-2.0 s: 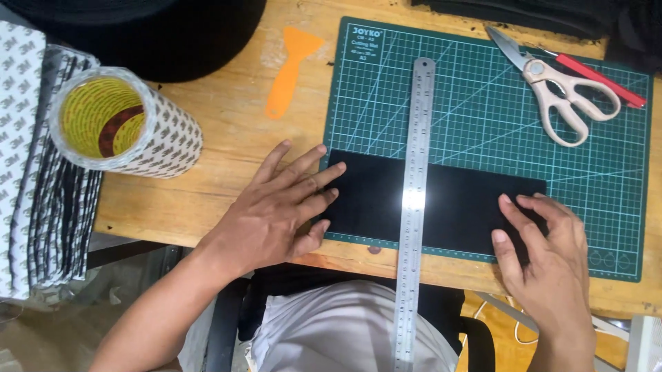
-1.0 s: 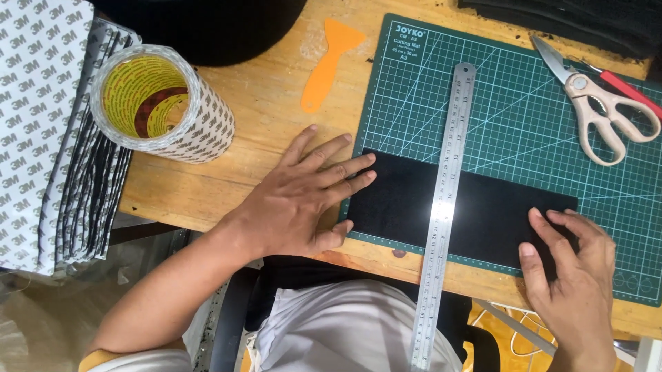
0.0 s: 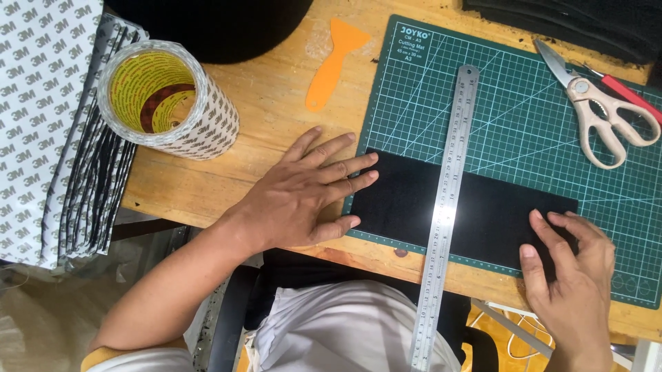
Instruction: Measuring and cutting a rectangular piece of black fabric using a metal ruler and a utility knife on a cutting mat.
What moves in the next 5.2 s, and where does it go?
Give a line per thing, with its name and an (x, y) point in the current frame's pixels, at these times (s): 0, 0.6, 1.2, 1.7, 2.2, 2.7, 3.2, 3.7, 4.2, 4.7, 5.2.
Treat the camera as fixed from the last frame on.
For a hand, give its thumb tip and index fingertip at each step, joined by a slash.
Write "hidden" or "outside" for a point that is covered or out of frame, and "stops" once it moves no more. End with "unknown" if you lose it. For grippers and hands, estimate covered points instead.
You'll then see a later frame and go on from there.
left hand: (358, 222)/(379, 177) (357, 222)/(378, 177) (358, 221)/(377, 176) (359, 221)/(378, 175) (364, 220)/(383, 173) (363, 222)/(383, 173) (365, 221)/(382, 174) (360, 220)/(379, 174) (345, 207)/(377, 176) (382, 216)/(380, 175) (383, 218)/(380, 173)
right hand: (525, 250)/(533, 218) (525, 251)/(532, 219) (523, 253)/(533, 218) (522, 252)/(532, 217) (534, 249)/(534, 217) (553, 252)/(544, 219) (556, 252)/(543, 221) (550, 250)/(542, 218) (552, 251)/(544, 220) (552, 249)/(543, 220) (559, 250)/(545, 218)

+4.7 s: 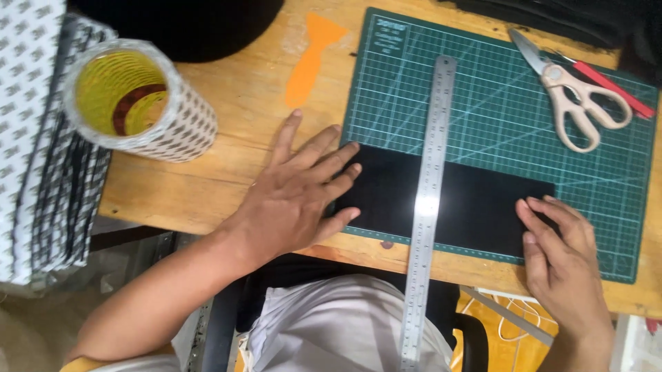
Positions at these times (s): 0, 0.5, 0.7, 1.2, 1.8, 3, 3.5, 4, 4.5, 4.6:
right hand: (530, 235)/(520, 206) (536, 235)/(522, 205) (535, 236)/(523, 205) (508, 236)/(522, 205) (512, 234)/(523, 205) (514, 236)/(519, 205) (520, 233)/(524, 203) (520, 235)/(501, 204) (524, 235)/(511, 204) (523, 235)/(511, 204)

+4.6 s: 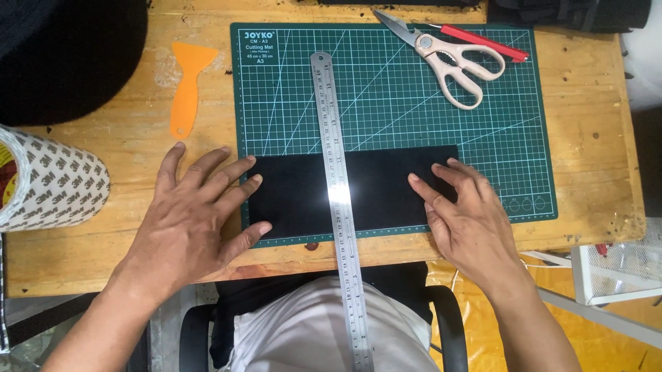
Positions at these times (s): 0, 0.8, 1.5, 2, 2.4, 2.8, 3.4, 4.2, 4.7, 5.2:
steel ruler: (341, 210) (341, 210) (341, 210) (341, 210) (343, 215) (353, 213) (351, 215) (357, 212) (364, 208) (378, 219)
left hand: (267, 229)/(259, 179) (391, 220)/(397, 195) (402, 206)/(406, 197) (344, 223)/(371, 179) (336, 244)/(360, 206) (341, 244)/(360, 203) (341, 238)/(336, 202) (334, 257)/(381, 248) (377, 253)/(381, 251) (391, 256)/(390, 260)

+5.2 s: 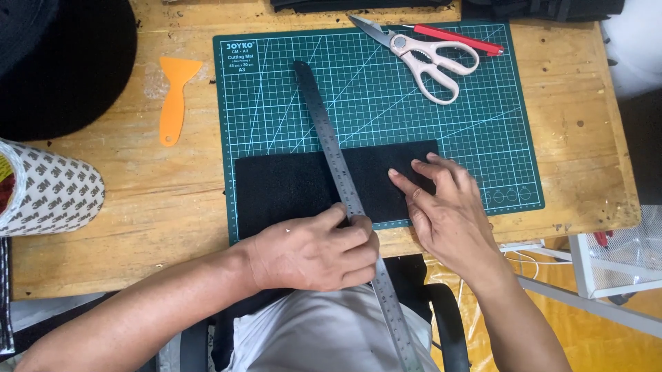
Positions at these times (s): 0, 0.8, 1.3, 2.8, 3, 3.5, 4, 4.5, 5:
steel ruler: (356, 213) (380, 201) (378, 195) (376, 194) (377, 195) (377, 194) (382, 192) (396, 190) (400, 190)
left hand: (364, 247)/(364, 251) (382, 237)/(377, 243) (370, 253)/(373, 228) (366, 208)/(357, 200) (367, 211)/(363, 194) (368, 209)/(361, 198) (366, 212)/(367, 189) (367, 213)/(360, 203) (367, 212)/(359, 205)
right hand: (416, 199)/(392, 174) (419, 199)/(391, 175) (412, 199)/(391, 173) (411, 199)/(390, 172) (410, 198)/(390, 173) (374, 214)/(391, 174) (383, 206)/(382, 172) (395, 202)/(397, 167) (401, 200)/(400, 165)

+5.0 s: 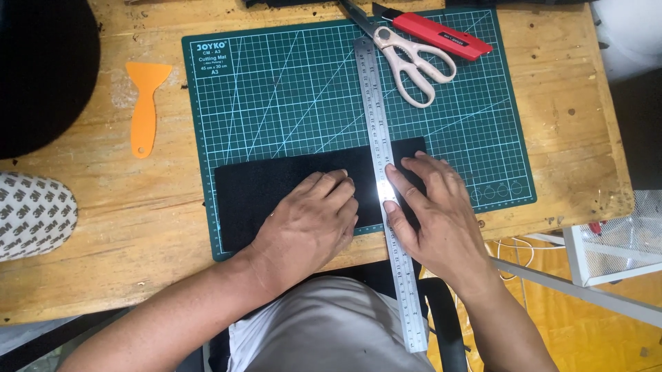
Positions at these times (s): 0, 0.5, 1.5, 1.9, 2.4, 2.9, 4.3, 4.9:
scissors with beige handles: (396, 52) (396, 52) (396, 52) (396, 52) (396, 52) (396, 52) (398, 53) (446, 37)
red utility knife: (434, 31) (434, 31) (434, 31) (434, 31) (434, 31) (434, 31) (422, 26) (473, 13)
left hand: (354, 218)/(347, 210) (356, 217)/(347, 208) (355, 215)/(349, 204) (356, 214)/(347, 213) (375, 181)/(371, 181) (376, 195)/(390, 164) (390, 204)/(389, 162) (390, 204)/(387, 161)
right hand: (389, 205)/(387, 168) (394, 205)/(391, 169) (394, 207)/(391, 168) (394, 207)/(392, 168) (395, 206)/(395, 168) (395, 205)/(394, 168) (398, 81)/(407, 33) (445, 55)/(449, 21)

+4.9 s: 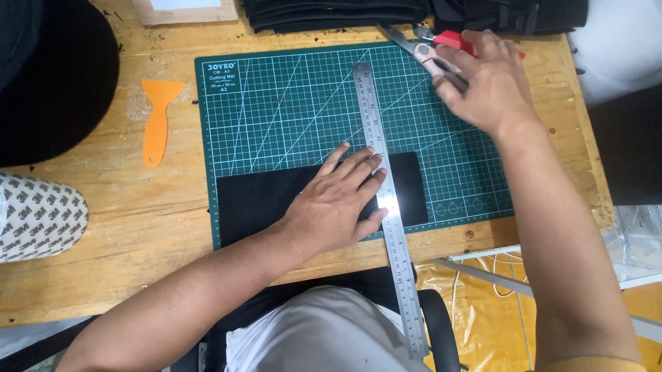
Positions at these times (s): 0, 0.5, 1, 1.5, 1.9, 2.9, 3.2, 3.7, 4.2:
red utility knife: (460, 43) (507, 51) stops
left hand: (386, 213)/(384, 173) (389, 212)/(385, 173) (388, 213)/(386, 173) (389, 212)/(387, 172) (391, 213)/(390, 172) (394, 217)/(391, 169) (396, 226)/(390, 168) stops
right hand: (437, 78)/(441, 49) (430, 249)/(444, 256) (408, 297)/(413, 259) (408, 296)/(409, 260) (407, 293)/(409, 258) (406, 294)/(409, 259) (406, 294)/(409, 261) (408, 290)/(408, 260) (408, 288)/(408, 255)

